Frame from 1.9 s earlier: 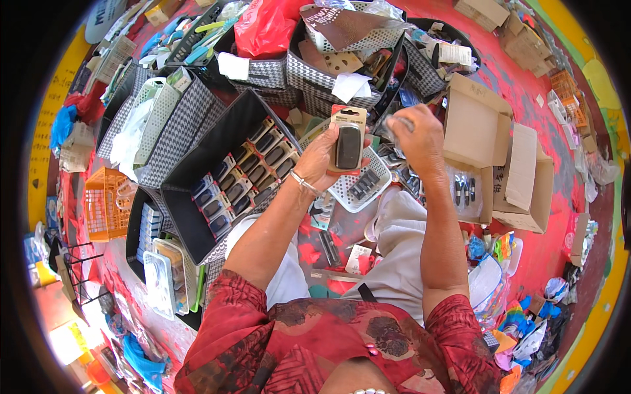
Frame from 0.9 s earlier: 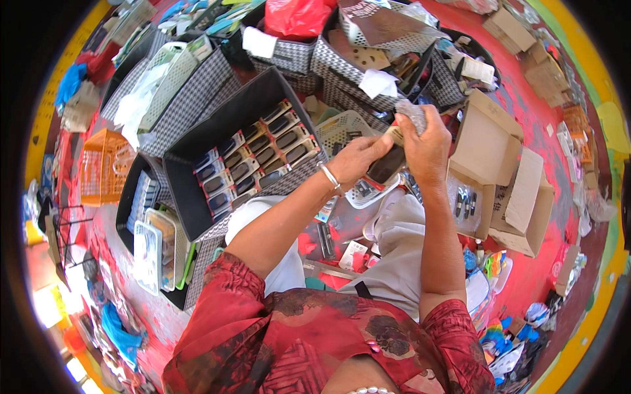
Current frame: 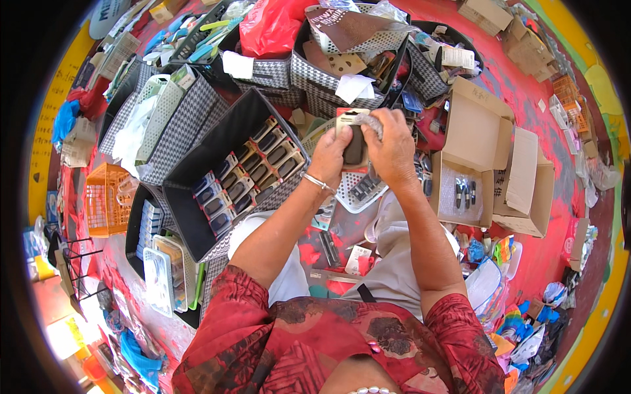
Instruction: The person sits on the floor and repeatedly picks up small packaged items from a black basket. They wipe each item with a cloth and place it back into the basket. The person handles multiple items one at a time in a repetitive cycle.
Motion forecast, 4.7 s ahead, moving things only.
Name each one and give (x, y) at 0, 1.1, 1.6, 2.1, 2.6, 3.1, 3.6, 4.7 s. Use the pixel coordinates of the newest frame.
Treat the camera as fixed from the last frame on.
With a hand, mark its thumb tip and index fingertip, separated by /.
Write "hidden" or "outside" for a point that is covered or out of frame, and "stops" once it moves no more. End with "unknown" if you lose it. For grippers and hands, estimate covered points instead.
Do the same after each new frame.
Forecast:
black item in beige blister card: (353, 141) (330, 129) (337, 136) (326, 133) (340, 144) (322, 134) (326, 136) (335, 121)
grey wiping cloth: (371, 125) (371, 166) (336, 128) (364, 136) (373, 134) (365, 156) (359, 156) (366, 161)
left hand: (347, 126)/(357, 127) (288, 101)/(337, 97) (305, 109)/(343, 111) (286, 105)/(327, 104) (310, 108)/(352, 116) (283, 110)/(327, 104) (326, 120)/(331, 109) (320, 105)/(332, 96)
right hand: (368, 127)/(375, 114) (354, 143)/(349, 141) (339, 132)/(344, 123) (364, 128)/(369, 123) (371, 122)/(373, 117) (365, 150)/(367, 145) (360, 149)/(362, 143) (357, 148)/(360, 141)

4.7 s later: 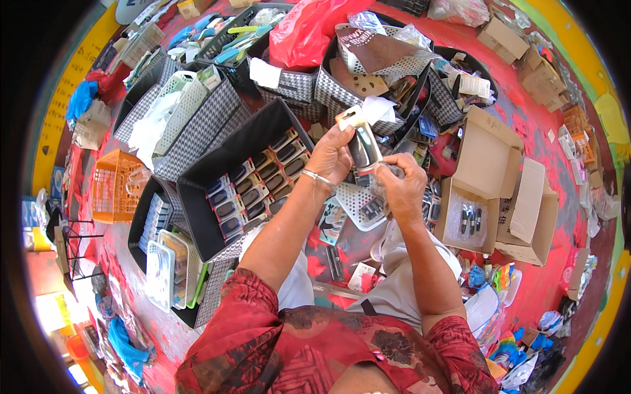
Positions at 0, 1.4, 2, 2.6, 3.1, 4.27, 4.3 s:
black item in beige blister card: (360, 142) (362, 183) (356, 170) (362, 168) (359, 165) (367, 175) (368, 176)
grey wiping cloth: (385, 182) (397, 144) (425, 148) (385, 153) (372, 182) (390, 178) (396, 181)
left hand: (348, 125)/(358, 117) (365, 147)/(379, 156) (353, 138)/(382, 150) (356, 141)/(372, 145) (351, 138)/(373, 145) (354, 143)/(380, 155) (357, 144)/(382, 156)
right hand: (378, 169)/(381, 163) (382, 145)/(385, 139) (427, 135)/(430, 134) (384, 151)/(384, 145) (365, 168)/(368, 162) (388, 154)/(391, 157) (398, 149)/(401, 151)

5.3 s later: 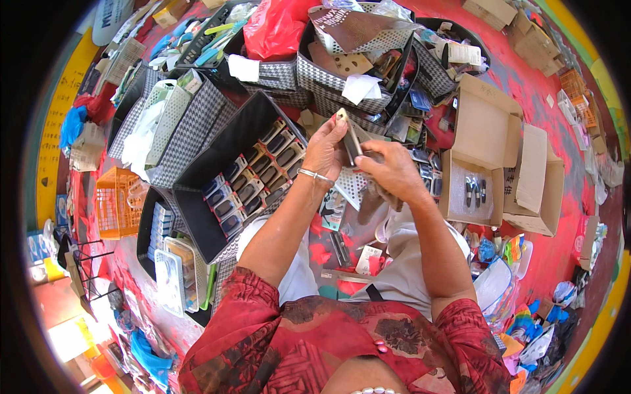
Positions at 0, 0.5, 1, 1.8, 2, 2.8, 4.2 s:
black item in beige blister card: (350, 140) (364, 161) (358, 149) (352, 133) (353, 134) (357, 133) (325, 108)
grey wiping cloth: (378, 194) (407, 190) (370, 148) (403, 135) (407, 142) (406, 137) (385, 176)
left hand: (332, 115)/(346, 116) (345, 123)/(363, 139) (352, 130)/(357, 139) (325, 119)/(338, 120) (327, 119)/(341, 120) (329, 122)/(343, 122) (336, 117)/(325, 102)
right hand: (358, 162)/(362, 155) (385, 165)/(377, 165) (374, 136)/(379, 132) (416, 124)/(420, 124) (423, 115)/(421, 117) (415, 117)/(417, 113) (375, 138)/(379, 139)

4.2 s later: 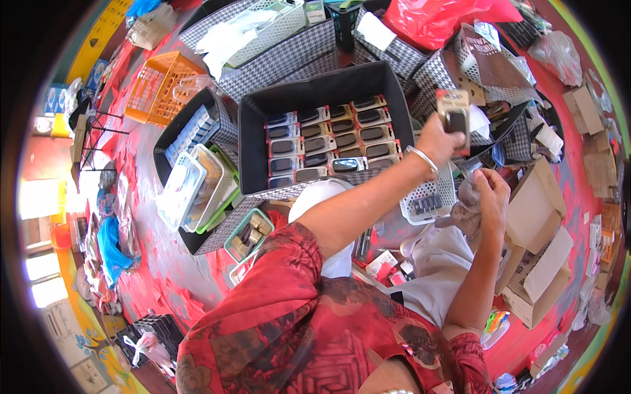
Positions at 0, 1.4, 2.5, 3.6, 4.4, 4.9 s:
black item in beige blister card: (454, 121) (347, 136) (350, 152) hidden (347, 153) (347, 153)
grey wiping cloth: (465, 207) (469, 212) (466, 210) (476, 197) hidden hidden
left hand: (460, 135)/(454, 115) (343, 149)/(344, 128) (346, 162)/(350, 147) (438, 160)/(447, 143) (418, 230)/(417, 224) (418, 220)/(417, 216)
right hand: (478, 173)/(476, 174) (491, 187)/(489, 187) (484, 185)/(483, 186) (481, 170)/(482, 179) (413, 205)/(418, 198) (425, 199)/(425, 201)

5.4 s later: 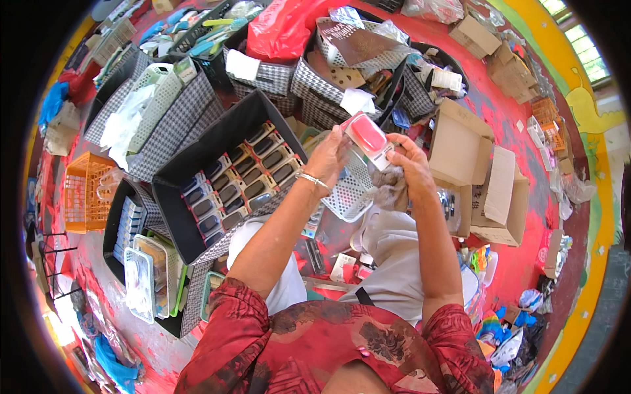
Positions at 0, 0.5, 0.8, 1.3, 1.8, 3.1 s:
grey wiping cloth: (388, 187) (380, 184) (376, 157) (406, 137) (338, 169) (393, 148)
red item in white blister card: (369, 138) (346, 133) (353, 142) (360, 156) (333, 146) (367, 153)
left hand: (336, 125)/(346, 125) (336, 117)/(351, 117) (331, 124)/(363, 134) (345, 134)/(369, 144) (328, 134)/(344, 140) (372, 153)/(370, 148)
right hand: (388, 155)/(385, 138) (378, 146)/(373, 133) (399, 133)/(393, 125) (412, 120)/(413, 115) (335, 171)/(333, 161) (399, 132)/(405, 120)

